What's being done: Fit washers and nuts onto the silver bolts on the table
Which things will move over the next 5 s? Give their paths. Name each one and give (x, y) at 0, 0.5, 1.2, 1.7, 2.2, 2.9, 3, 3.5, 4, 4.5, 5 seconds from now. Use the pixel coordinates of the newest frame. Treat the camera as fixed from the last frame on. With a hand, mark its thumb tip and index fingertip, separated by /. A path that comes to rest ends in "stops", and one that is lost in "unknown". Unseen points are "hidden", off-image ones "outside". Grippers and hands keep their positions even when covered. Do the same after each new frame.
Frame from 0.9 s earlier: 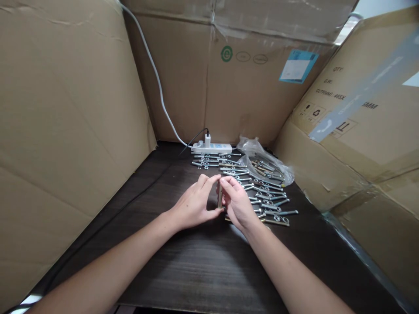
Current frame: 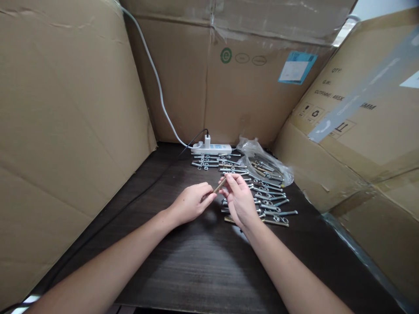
brass-colored bolt: (220, 185) (228, 164) (256, 164) hidden hidden hidden hidden hidden hidden hidden hidden
silver bolt: (200, 164) (200, 164) (200, 164) (202, 163) (204, 166) (212, 188) (213, 186) (215, 187) (213, 188) (212, 184) (216, 187)
left hand: (215, 196)/(211, 202) (210, 190)/(212, 194) (199, 185)/(201, 189) (192, 166)/(196, 163) (196, 167)/(198, 167) (209, 188)/(209, 182) (209, 188)/(211, 180) (216, 205)/(218, 177) (211, 201)/(217, 176) (213, 197)/(212, 174) (213, 200)/(219, 177)
right hand: (229, 176)/(228, 177) (238, 170)/(234, 163) (262, 163)/(257, 163) (215, 167)/(213, 167) (215, 172)/(213, 171) (218, 200)/(213, 196) (219, 199)/(214, 194) (216, 197)/(215, 190) (215, 196)/(215, 191) (216, 194)/(218, 189) (217, 193)/(215, 187)

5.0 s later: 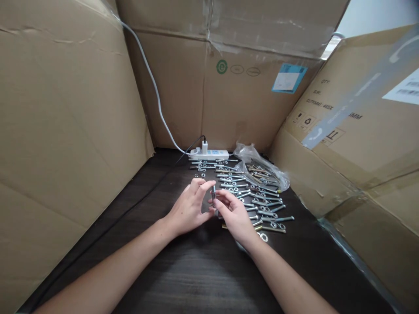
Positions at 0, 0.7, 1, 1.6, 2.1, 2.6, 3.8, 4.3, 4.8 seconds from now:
silver bolt: (213, 195) (216, 202) (218, 200) (226, 190) (224, 191) (224, 191) (224, 193) (216, 198) (211, 208)
thin silver lock washer: (196, 175) (196, 175) (196, 175) (196, 175) (196, 175) (217, 178) hidden (210, 196) (200, 192)
flat silver washer: (203, 174) (203, 174) (203, 174) (203, 174) (203, 174) hidden (206, 173) (211, 197) (200, 192)
silver hex nut: hidden hidden hidden hidden hidden hidden hidden (210, 196) (200, 191)
left hand: (210, 207)/(216, 184) (211, 210)/(221, 190) (215, 212)/(222, 190) (196, 175)/(198, 175) (195, 178)/(195, 177) (217, 182)/(215, 184) (207, 173)/(206, 180) (212, 194)/(210, 199) (201, 192)/(202, 194)
right hand: (214, 201)/(213, 195) (219, 198)/(213, 192) (219, 197)/(214, 195) (225, 194)/(218, 195) (223, 196)/(217, 195) (225, 194)/(219, 195) (223, 196)/(217, 197) (215, 201)/(207, 203) (210, 211)/(206, 205)

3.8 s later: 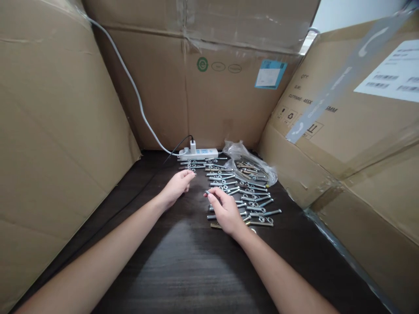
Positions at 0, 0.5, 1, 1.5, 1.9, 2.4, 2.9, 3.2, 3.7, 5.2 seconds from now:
silver bolt: (208, 194) (201, 200) (199, 210) (203, 210) (204, 204) (214, 201) (208, 204) (209, 205) (207, 204) (208, 209)
thin silver lock washer: hidden (195, 198) (186, 194) (189, 197) (191, 198) hidden hidden hidden hidden hidden
flat silver washer: (194, 174) (197, 199) (187, 194) (191, 197) (193, 198) hidden hidden hidden hidden hidden
silver hex nut: hidden (197, 197) (187, 193) (192, 195) (194, 196) (193, 196) (201, 199) (203, 201) (202, 200) (203, 206)
left hand: (195, 174)/(194, 181) (198, 195)/(197, 200) (188, 194)/(189, 196) (195, 195)/(195, 199) (194, 194)/(195, 198) (194, 193)/(196, 198) (201, 199)/(202, 200) (204, 201)/(206, 200) (202, 201)/(205, 201) (202, 204)/(198, 213)
right hand: (210, 196)/(205, 198) (202, 202)/(194, 205) (198, 212)/(193, 207) (198, 211)/(195, 202) (201, 205)/(199, 201) (214, 192)/(206, 198) (207, 199)/(205, 209) (207, 198)/(208, 210) (204, 203)/(205, 212) (202, 209)/(203, 217)

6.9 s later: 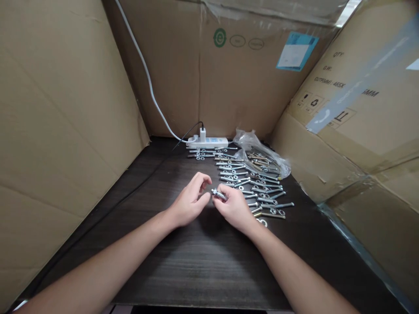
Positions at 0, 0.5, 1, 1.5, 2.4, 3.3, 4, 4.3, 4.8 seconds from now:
silver bolt: (219, 195) (220, 196) (219, 196) (219, 198) (257, 157) hidden hidden hidden hidden
silver bolt: hidden hidden hidden hidden hidden (200, 157) (188, 158) (193, 156) (204, 167)
left hand: (208, 194)/(212, 187) (212, 195)/(212, 195) (215, 191)/(210, 198) (218, 199)/(219, 201) (202, 188)/(207, 192) (204, 198)/(209, 203) (203, 198)/(206, 204) (197, 188)/(203, 187) (199, 183)/(195, 164)
right hand: (216, 200)/(222, 204) (215, 201)/(224, 205) (214, 201)/(223, 206) (215, 202)/(217, 208) (259, 159)/(257, 158) (210, 157)/(208, 157) (198, 156)/(198, 156) (202, 159)/(201, 159) (209, 182)/(209, 182)

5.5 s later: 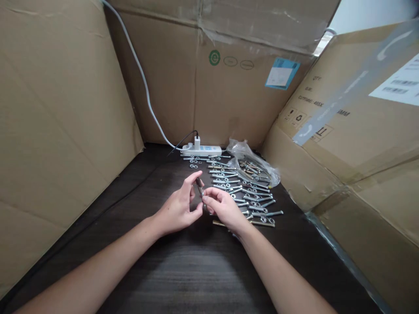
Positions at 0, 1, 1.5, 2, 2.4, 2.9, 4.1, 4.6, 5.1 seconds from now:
silver bolt: (200, 189) (202, 192) (207, 197) (214, 187) (211, 192) (211, 194) (207, 200) (208, 195) (208, 195)
flat silver washer: (192, 166) (192, 166) (192, 166) hidden hidden hidden (200, 196) (202, 193) (205, 195)
left hand: (201, 205)/(202, 174) (201, 204)/(203, 179) (203, 205)/(207, 183) (192, 179)/(195, 172) (197, 167)/(197, 167) (198, 171)/(199, 171) (201, 193)/(196, 198) (201, 196)/(205, 197) (204, 199)/(205, 198)
right hand: (202, 197)/(202, 198) (205, 197)/(201, 192) (208, 192)/(198, 188) (215, 188)/(209, 192) (208, 193)/(204, 195) (209, 193)/(204, 196) (202, 201)/(199, 203) (206, 196)/(203, 201) (209, 193)/(205, 200)

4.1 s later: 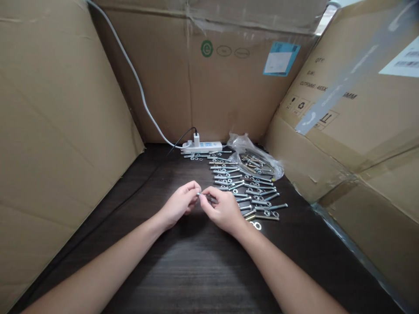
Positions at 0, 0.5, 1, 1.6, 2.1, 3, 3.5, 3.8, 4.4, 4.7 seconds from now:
silver hex nut: hidden hidden hidden (192, 198) (193, 196) (199, 191) stops
left hand: (200, 190)/(196, 196) (200, 193)/(204, 194) (203, 196)/(205, 195) (193, 204)/(196, 195) (200, 200)/(201, 192) (201, 190)/(207, 189) (200, 190)/(202, 195) (200, 192)/(200, 198) (200, 193)/(201, 200) (197, 190)/(198, 196)
right hand: (201, 198)/(199, 200) (205, 193)/(203, 198) (208, 190)/(205, 197) (202, 198)/(202, 196) (201, 201)/(200, 196) (202, 196)/(204, 192) stops

